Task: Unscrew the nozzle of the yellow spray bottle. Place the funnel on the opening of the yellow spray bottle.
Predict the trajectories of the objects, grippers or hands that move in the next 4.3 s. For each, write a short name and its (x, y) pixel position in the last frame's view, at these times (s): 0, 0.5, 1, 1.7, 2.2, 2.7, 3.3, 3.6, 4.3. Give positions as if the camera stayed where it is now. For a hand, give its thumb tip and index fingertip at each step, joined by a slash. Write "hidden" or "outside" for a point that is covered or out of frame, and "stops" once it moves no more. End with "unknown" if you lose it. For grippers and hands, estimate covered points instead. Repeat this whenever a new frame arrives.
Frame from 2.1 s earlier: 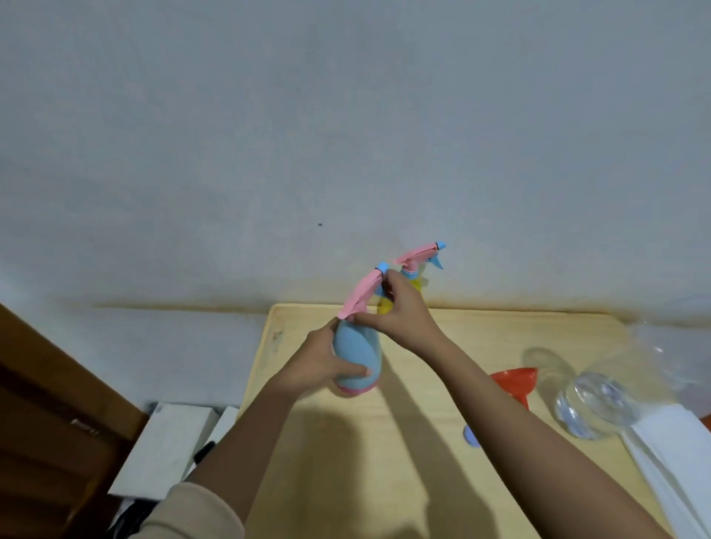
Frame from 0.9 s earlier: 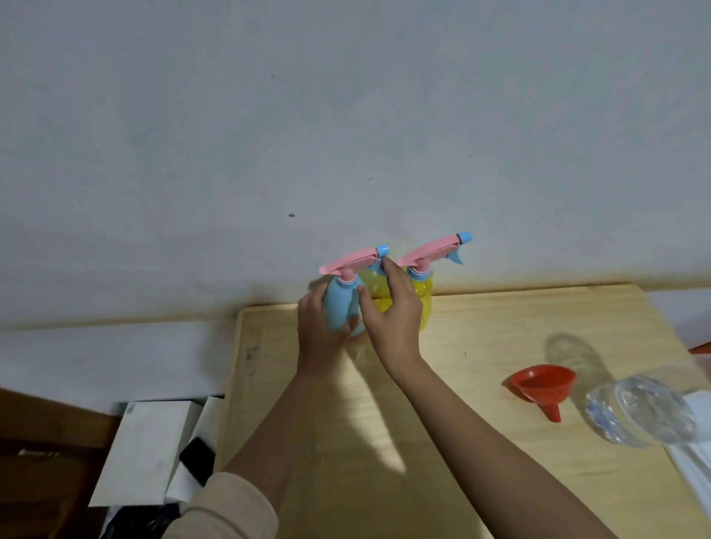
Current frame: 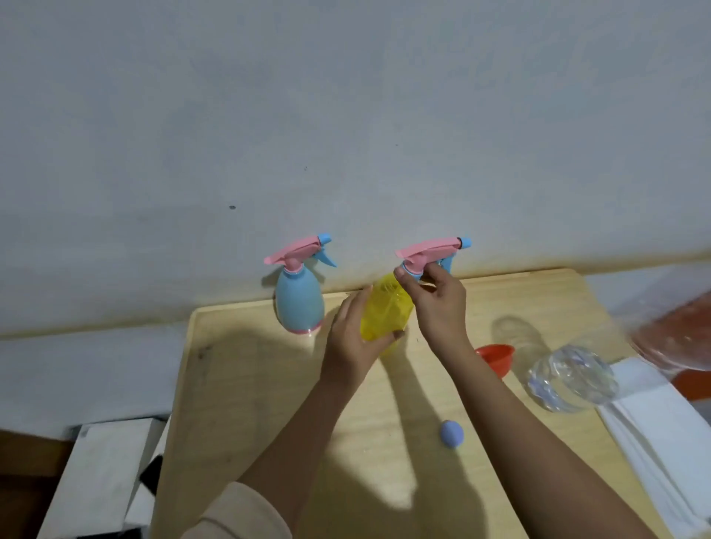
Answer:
yellow translucent bottle: (386, 308) (428, 360) (442, 393) (433, 397) (370, 411) (368, 426) (373, 434) (375, 432) (378, 427)
pink and blue spray nozzle with tube: (431, 253) (469, 259) (453, 269) (496, 281) (564, 223) (428, 361) (407, 382) stops
left hand: (403, 330)/(368, 288) (442, 379)/(420, 316) (464, 412)/(415, 340) (453, 416)/(407, 343) (385, 425)/(342, 369) (390, 447)/(344, 390) (394, 452)/(351, 398) (398, 448)/(349, 397) (399, 441)/(352, 392)
right hand: (397, 267)/(399, 275) (441, 297)/(448, 307) (465, 319)/(469, 304) (475, 315)/(456, 316) (544, 246)/(528, 257) (417, 387)/(431, 410) (403, 405)/(413, 409) (421, 396)/(427, 394) (469, 362)/(506, 337)

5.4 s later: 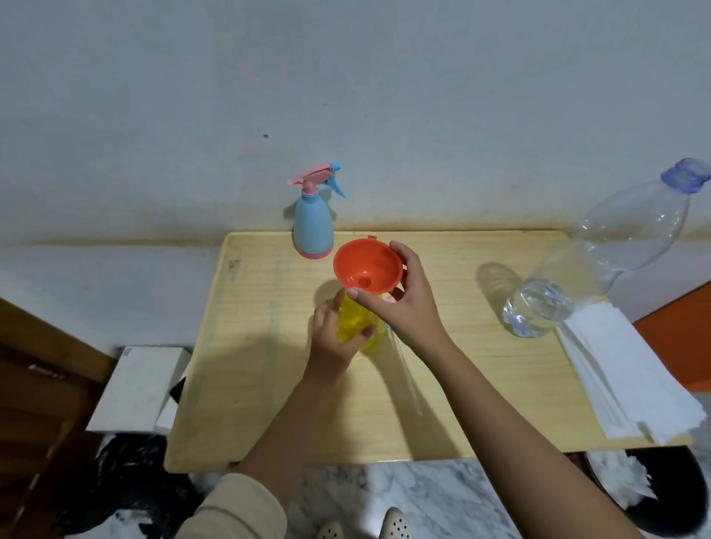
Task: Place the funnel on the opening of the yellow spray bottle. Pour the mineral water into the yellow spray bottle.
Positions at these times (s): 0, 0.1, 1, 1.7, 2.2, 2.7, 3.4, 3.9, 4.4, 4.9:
clear plastic water bottle: (602, 250) (602, 250) (602, 250) (573, 260) (528, 331) (545, 320) (564, 303) (561, 297) (560, 293) (555, 325)
left hand: (374, 326)/(349, 290) (375, 327)/(346, 292) (566, 300)/(548, 267) (626, 242)/(573, 189) (500, 285)/(451, 258) (471, 293)/(424, 278) (460, 285)/(416, 277) (457, 286)/(411, 277) (461, 281)/(416, 272) (497, 285)/(450, 260)
right hand: (349, 293)/(386, 241) (348, 292)/(387, 241) (580, 329)/(601, 307) (544, 309)/(581, 253) (529, 367)/(532, 272) (541, 355)/(526, 265) (569, 334)/(529, 252) (567, 333)/(523, 251) (569, 329)/(525, 249) (550, 367)/(546, 270)

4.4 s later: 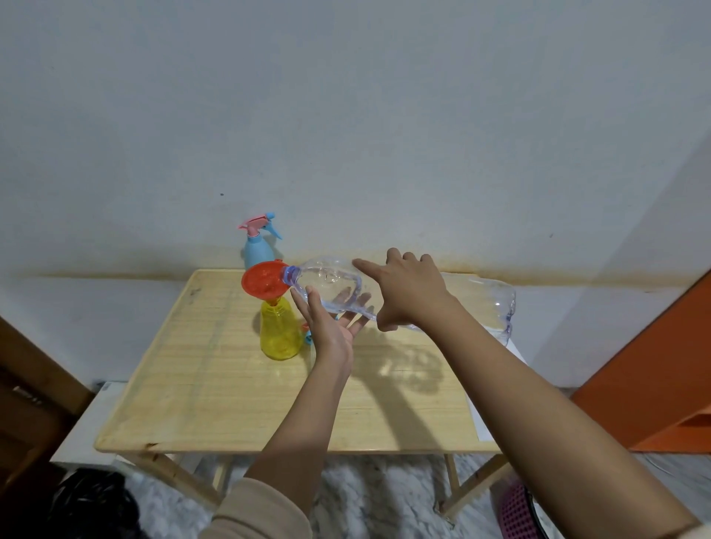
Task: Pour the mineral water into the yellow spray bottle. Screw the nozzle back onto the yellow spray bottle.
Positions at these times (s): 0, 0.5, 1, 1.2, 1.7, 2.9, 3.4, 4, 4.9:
clear plastic water bottle: (397, 297) (392, 320) (439, 293) (447, 281) (458, 287) stops
left hand: (315, 283)/(295, 280) (334, 283)/(307, 267) (457, 274)/(428, 227) (465, 265)/(445, 219) (475, 276)/(461, 233) (379, 311)/(366, 294) (280, 322)/(271, 301) stops
right hand: (389, 317)/(358, 260) (383, 349)/(378, 277) (413, 331)/(457, 273) (416, 316)/(461, 268) (427, 320)/(465, 277) (395, 326)/(409, 306) (246, 300)/(291, 259) (240, 292)/(281, 256) (239, 286)/(278, 251)

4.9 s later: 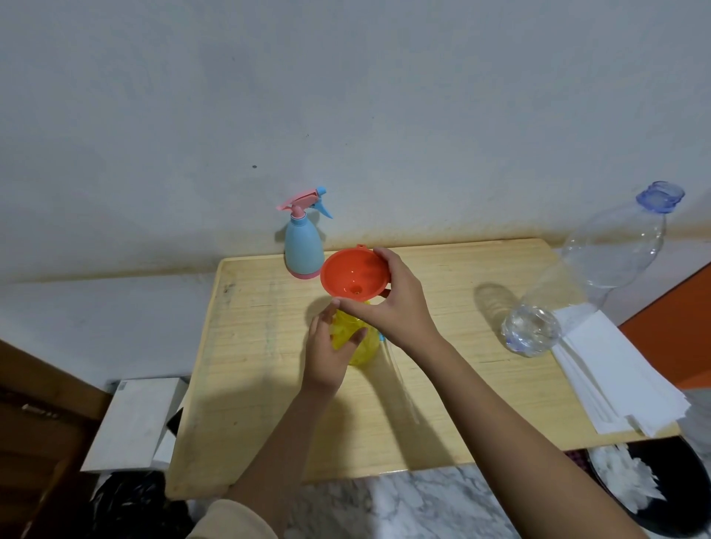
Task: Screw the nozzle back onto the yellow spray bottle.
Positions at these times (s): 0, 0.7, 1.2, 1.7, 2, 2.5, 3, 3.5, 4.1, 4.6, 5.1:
pink and blue spray nozzle with tube: (382, 333) (382, 333) (382, 333) (382, 333) (382, 333) (382, 333) (382, 333) (388, 313) (448, 184) (370, 253) (365, 272)
red plastic funnel: (355, 275) (356, 275) (350, 278) (376, 255) (441, 286) (462, 315) (459, 312) (464, 316) stops
left hand: (365, 326)/(340, 298) (367, 327)/(342, 298) (366, 328)/(339, 299) (362, 330)/(341, 300) (361, 331)/(343, 302) (362, 330)/(344, 301) (361, 331)/(343, 302) (360, 332)/(341, 301) (361, 333)/(341, 303) (360, 332)/(341, 300) (374, 348)/(342, 301)
right hand: (331, 299)/(367, 244) (331, 299)/(367, 244) (328, 302)/(361, 247) (362, 275)/(394, 237) (423, 297)/(459, 268) (441, 325)/(471, 306) (442, 310)/(476, 287) (384, 328)/(395, 338) (425, 201)/(427, 208) (351, 286)/(358, 269) (353, 300)/(353, 282)

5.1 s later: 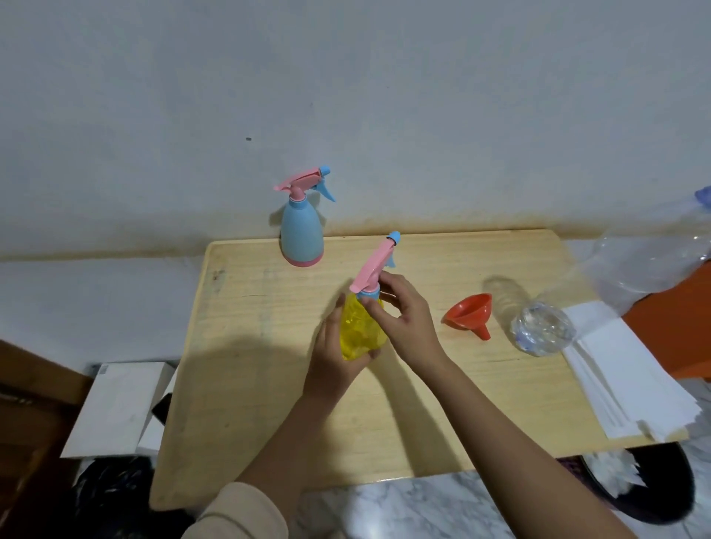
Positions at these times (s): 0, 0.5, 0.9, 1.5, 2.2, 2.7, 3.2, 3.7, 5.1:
yellow translucent bottle: (361, 328) (381, 308) (386, 294) (395, 301) (393, 307) (401, 309) (410, 325) (420, 401) outside
pink and blue spray nozzle with tube: (375, 264) (405, 215) (428, 199) (428, 208) (439, 201) (466, 194) (463, 222) (480, 319) (336, 467)
left hand: (382, 348)/(347, 295) (403, 338)/(364, 261) (414, 326)/(367, 242) (417, 334)/(375, 250) (420, 339)/(372, 248) (428, 336)/(383, 243) (439, 359)/(388, 261) (457, 440)/(398, 361) outside
right hand: (362, 297)/(363, 276) (398, 242)/(385, 233) (406, 220)/(395, 223) (411, 236)/(414, 223) (416, 229)/(416, 212) (415, 218)/(410, 215) (424, 234)/(417, 234) (403, 293)/(429, 296) (328, 437)/(334, 454)

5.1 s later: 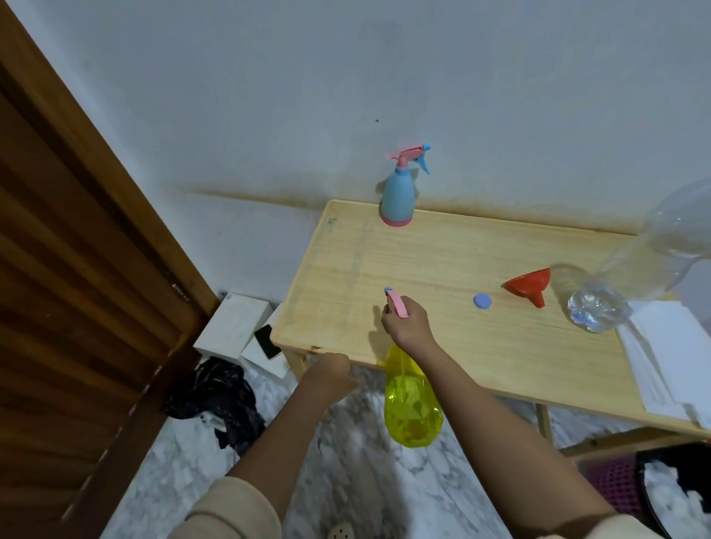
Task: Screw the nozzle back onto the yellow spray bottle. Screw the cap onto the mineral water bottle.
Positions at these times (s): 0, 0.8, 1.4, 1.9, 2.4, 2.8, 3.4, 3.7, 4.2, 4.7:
yellow translucent bottle: (410, 398) (393, 400) (386, 402) (412, 314) (450, 231) (461, 204) (449, 195) stops
pink and blue spray nozzle with tube: (397, 302) (386, 300) (384, 302) (424, 223) (478, 163) (485, 148) (469, 150) stops
left hand: (350, 382)/(341, 377) (341, 380)/(330, 374) (337, 378)/(326, 374) (420, 329)/(418, 285) (465, 238)/(466, 204) (473, 204)/(459, 194) (462, 192)/(452, 185) (458, 197)/(443, 192) (564, 172)/(563, 160) (658, 236)/(665, 200)
right hand: (391, 315)/(394, 319) (379, 309)/(370, 297) (375, 312)/(371, 294) (407, 236)/(417, 226) (456, 188)/(482, 168) (462, 158)/(490, 151) (454, 162)/(479, 156) (456, 165)/(480, 155) (533, 238)/(540, 225) (478, 303)/(481, 297)

